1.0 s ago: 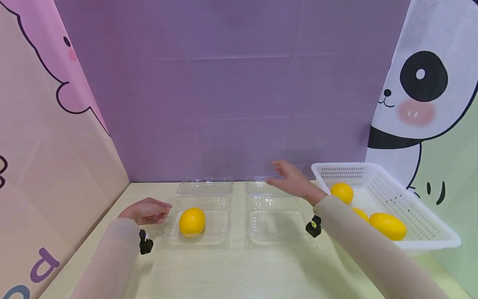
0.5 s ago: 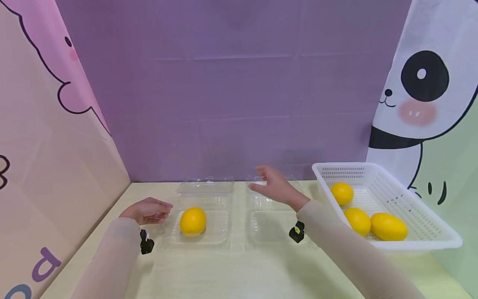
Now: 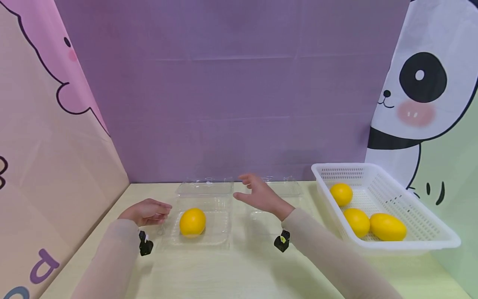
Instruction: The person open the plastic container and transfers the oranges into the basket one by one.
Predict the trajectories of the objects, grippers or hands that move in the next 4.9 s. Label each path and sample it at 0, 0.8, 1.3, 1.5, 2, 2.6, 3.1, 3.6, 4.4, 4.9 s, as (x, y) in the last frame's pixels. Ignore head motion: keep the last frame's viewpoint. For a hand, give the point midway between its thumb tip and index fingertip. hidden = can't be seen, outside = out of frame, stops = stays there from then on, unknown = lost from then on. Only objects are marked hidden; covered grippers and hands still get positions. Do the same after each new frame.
right hand: (230, 185) (210, 198) (198, 204) (195, 206) (187, 212) (184, 215) stops

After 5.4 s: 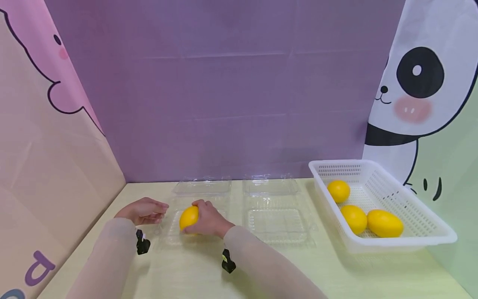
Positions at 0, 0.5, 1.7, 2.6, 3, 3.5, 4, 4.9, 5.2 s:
orange fruit: (190, 219) (191, 214) (200, 207) (222, 200) (230, 198) (244, 192) (260, 184) (287, 175) (295, 173)
right hand: (183, 216) (184, 212) (192, 204) (213, 199) (221, 196) (235, 190) (251, 183) (277, 173) (285, 171)

